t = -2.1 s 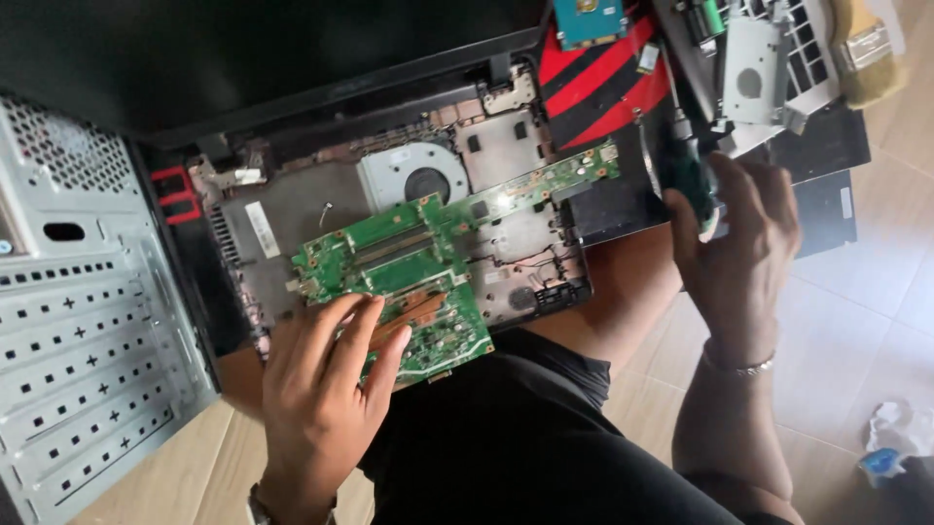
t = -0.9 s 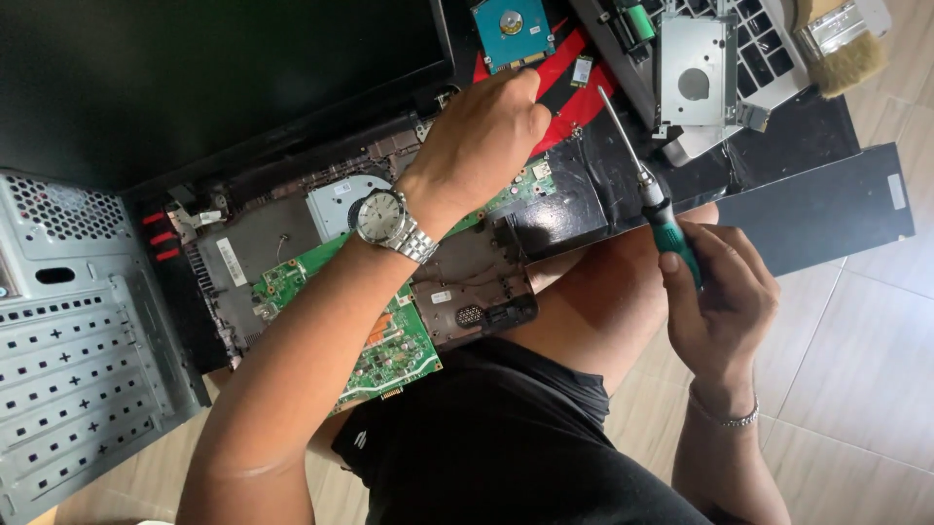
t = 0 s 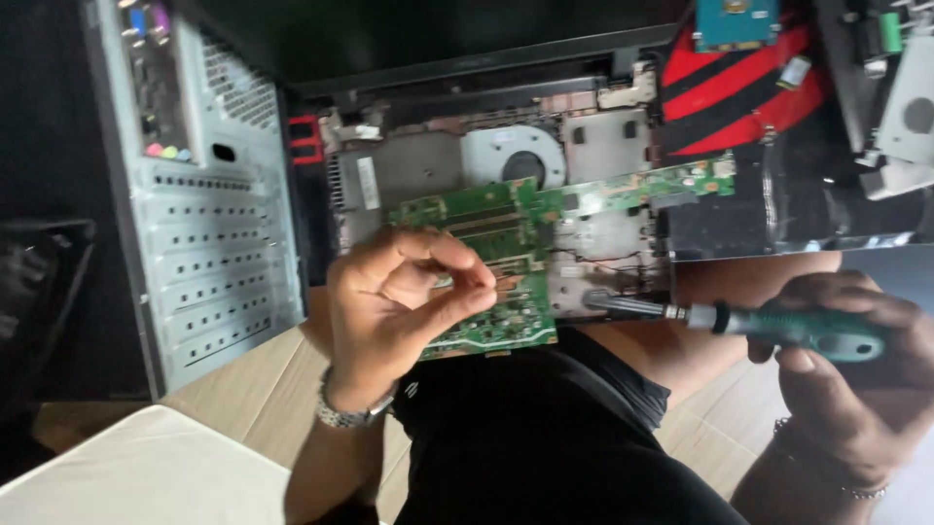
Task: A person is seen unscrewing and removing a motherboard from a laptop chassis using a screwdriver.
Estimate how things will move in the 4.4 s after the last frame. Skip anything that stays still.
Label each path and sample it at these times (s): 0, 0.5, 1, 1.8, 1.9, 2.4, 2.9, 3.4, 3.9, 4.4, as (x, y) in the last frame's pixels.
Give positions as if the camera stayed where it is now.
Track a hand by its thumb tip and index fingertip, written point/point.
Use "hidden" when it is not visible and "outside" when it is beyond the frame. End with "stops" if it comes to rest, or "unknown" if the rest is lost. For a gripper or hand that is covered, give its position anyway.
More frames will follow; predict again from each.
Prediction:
green-handled screwdriver: (737, 319) (711, 365) (710, 372) (693, 361) (692, 359) (720, 343) (662, 335) (647, 335) (638, 339) (607, 345)
green laptop motherboard: (489, 245) (489, 245) (489, 245) (489, 245) (489, 245) (489, 245) (502, 253) stops
tiny screw: (493, 287) (434, 348) (484, 374) (509, 364) (510, 364) hidden hidden hidden hidden hidden
left hand: (486, 305)/(468, 262) (428, 356)/(417, 341) (482, 387)/(456, 363) (496, 386)/(465, 375) (498, 382)/(467, 372) (502, 347)/(486, 312) (493, 314)/(493, 303) stops
right hand: (789, 361)/(832, 302) (848, 382)/(842, 303) (852, 409)/(851, 332) (801, 392)/(832, 319) (787, 386)/(819, 318) (822, 378)/(853, 311) (712, 360)/(801, 305) (695, 358)/(771, 307) (691, 370)/(755, 318) (653, 404)/(710, 348)

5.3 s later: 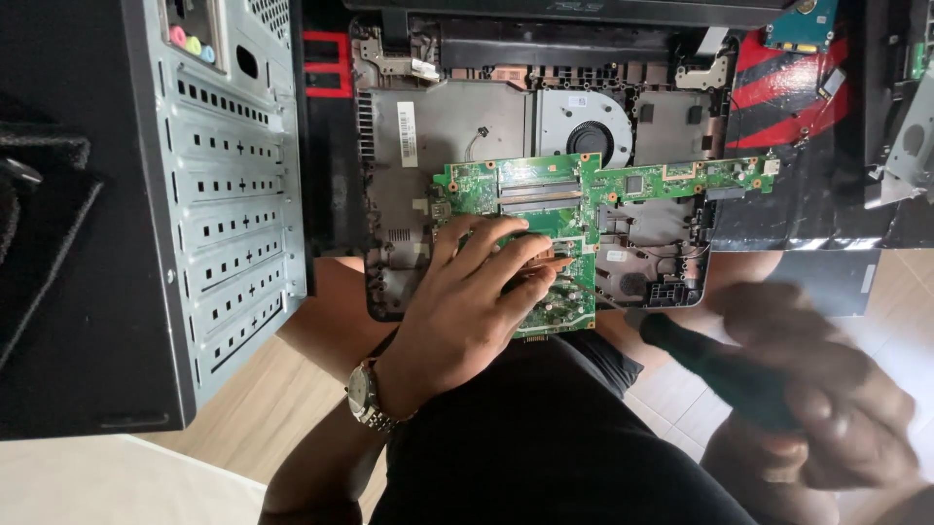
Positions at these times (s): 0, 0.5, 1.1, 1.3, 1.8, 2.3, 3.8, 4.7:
green-handled screwdriver: (671, 337) (673, 337) (661, 346) (665, 338) (677, 340) (687, 349) (682, 255) (695, 213)
green laptop motherboard: (543, 222) (543, 218) (541, 217) (542, 213) (538, 213) (549, 213) (539, 159) (540, 147)
left hand: (551, 278)/(546, 270) (554, 279)/(541, 276) (547, 339)/(551, 270) (549, 332)/(551, 269) (546, 334)/(568, 220) (515, 321)/(588, 172) (525, 294)/(581, 97) (534, 281)/(578, 137)
right hand: (771, 441)/(799, 396) (736, 433)/(808, 417) (760, 387)/(766, 359) (749, 400)/(773, 353) (739, 463)/(792, 401) (693, 431)/(716, 387) (659, 310)/(728, 254) (696, 264)/(732, 196)

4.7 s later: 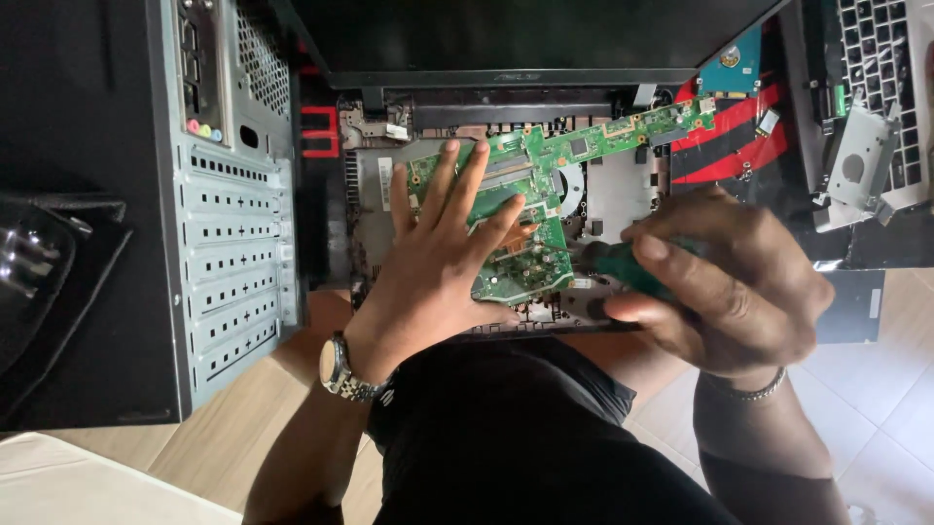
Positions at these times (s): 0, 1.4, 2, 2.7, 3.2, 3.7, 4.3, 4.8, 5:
green-handled screwdriver: (610, 260) (601, 250) (595, 264) (749, 268) (887, 269) (882, 246) (786, 360) (755, 380) (747, 385)
green laptop motherboard: (501, 203) (521, 197) (521, 197) (495, 199) (477, 197) stops
tiny screw: hidden hidden hidden hidden hidden hidden (609, 301) (571, 330) (572, 342)
left hand: (512, 319)/(531, 193) (600, 282)/(598, 239) (607, 288)/(597, 256) (527, 290)/(525, 213) (536, 280)/(524, 221) (541, 284)/(534, 233) (602, 322)/(607, 268) (559, 347)/(563, 325) (560, 355)/(565, 334)
right hand: (617, 301)/(635, 245) (562, 281)/(607, 226) (559, 296)/(581, 246) (800, 308)/outside outside outside (902, 423)/(894, 370) (832, 371)/(760, 365) (855, 442)/(844, 369)

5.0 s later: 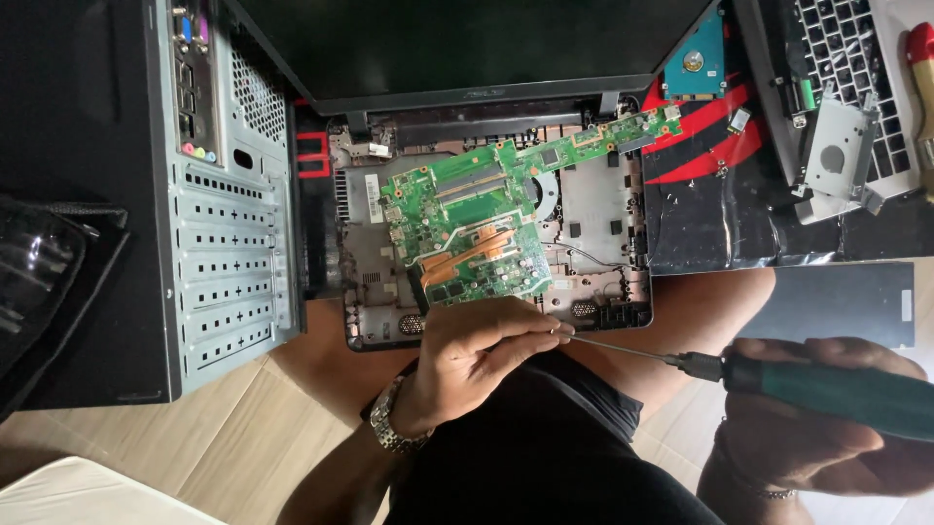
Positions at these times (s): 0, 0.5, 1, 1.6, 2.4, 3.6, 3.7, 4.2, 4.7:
green-handled screwdriver: (744, 373) (735, 350) (725, 322) (589, 229) (550, 218) (468, 241) (475, 242) (469, 232) (475, 226)
green laptop motherboard: (476, 209) (476, 209) (476, 209) (492, 211) (485, 205) (472, 218) (463, 218) (424, 239) (424, 239)
tiny screw: (569, 335) (563, 338) (529, 293) (490, 240) (461, 234) hidden hidden hidden hidden
left hand: (555, 344)/(558, 323) (556, 347)/(555, 327) (529, 335)/(513, 290) (481, 280)/(470, 231) (486, 278)/(457, 225) (470, 285)/(458, 246) (467, 283)/(449, 245) (496, 260)/(466, 217) (494, 247)/(473, 209)
right hand: (850, 422)/(838, 353) (844, 376)/(854, 324) (830, 347)/(907, 309) (653, 227)/(713, 179) (598, 223)/(658, 169) (485, 272)/(482, 218) (475, 266)/(488, 211) (469, 274)/(456, 209) (460, 263)/(453, 191)

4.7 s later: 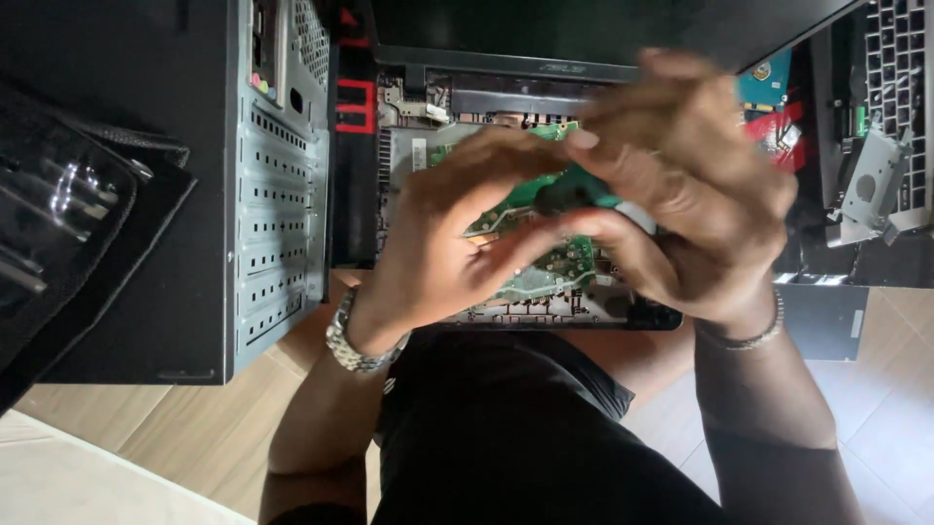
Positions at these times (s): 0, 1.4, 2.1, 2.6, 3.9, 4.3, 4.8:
green-handled screwdriver: (569, 194) (572, 186) (561, 180) (557, 176) (555, 206) (708, 213) (850, 289)
left hand: (574, 220)/(567, 174) (568, 224)/(562, 202) (576, 223)/(551, 213) (554, 220)/(551, 207) (543, 239)/(562, 188) (517, 232)/(526, 176) (536, 241)/(527, 209)
right hand: (551, 233)/(566, 149) (550, 220)/(581, 133) (535, 207)/(559, 130) (529, 198)/(564, 120) (518, 247)/(549, 185) (709, 221)/(866, 192) (891, 296)/(933, 294)

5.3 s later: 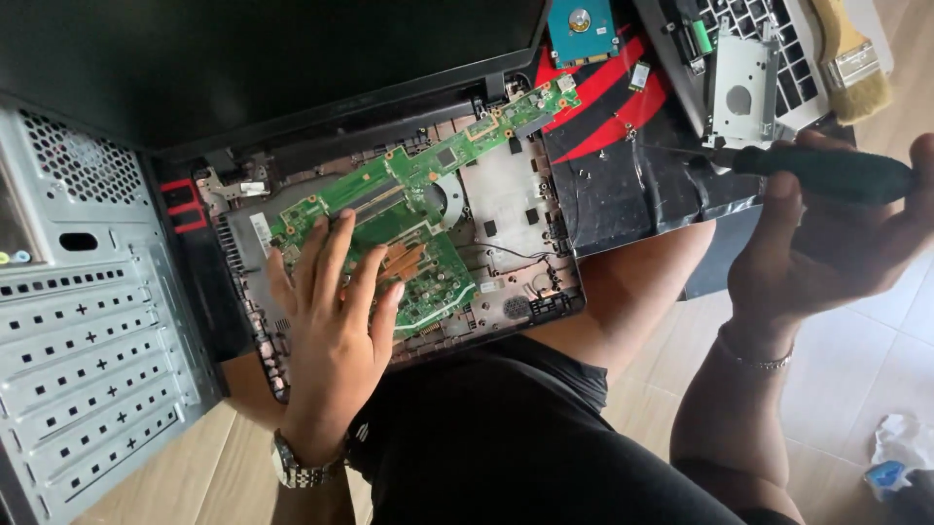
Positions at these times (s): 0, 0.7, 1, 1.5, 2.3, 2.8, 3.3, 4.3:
green-handled screwdriver: (759, 160) (765, 178) (777, 194) (699, 286) (692, 305) (661, 313) (650, 298) (639, 269)
tiny screw: (630, 139) (634, 160) (589, 220) (520, 312) (506, 330) (491, 325) (485, 324) hidden
left hand: (405, 286)/(384, 250) (406, 286)/(383, 250) (429, 287)/(406, 258) (490, 347)/(502, 305) (488, 352)/(492, 335) (480, 342)/(477, 334) (473, 339)/(469, 324) (421, 304)/(392, 278)
right hand: (789, 169)/(927, 151) (807, 183)/outside (808, 202)/(858, 181) (784, 297)/(812, 259) (778, 321)/(814, 279) (722, 333)/(770, 284) (712, 308)/(812, 233) (703, 275)/(801, 198)

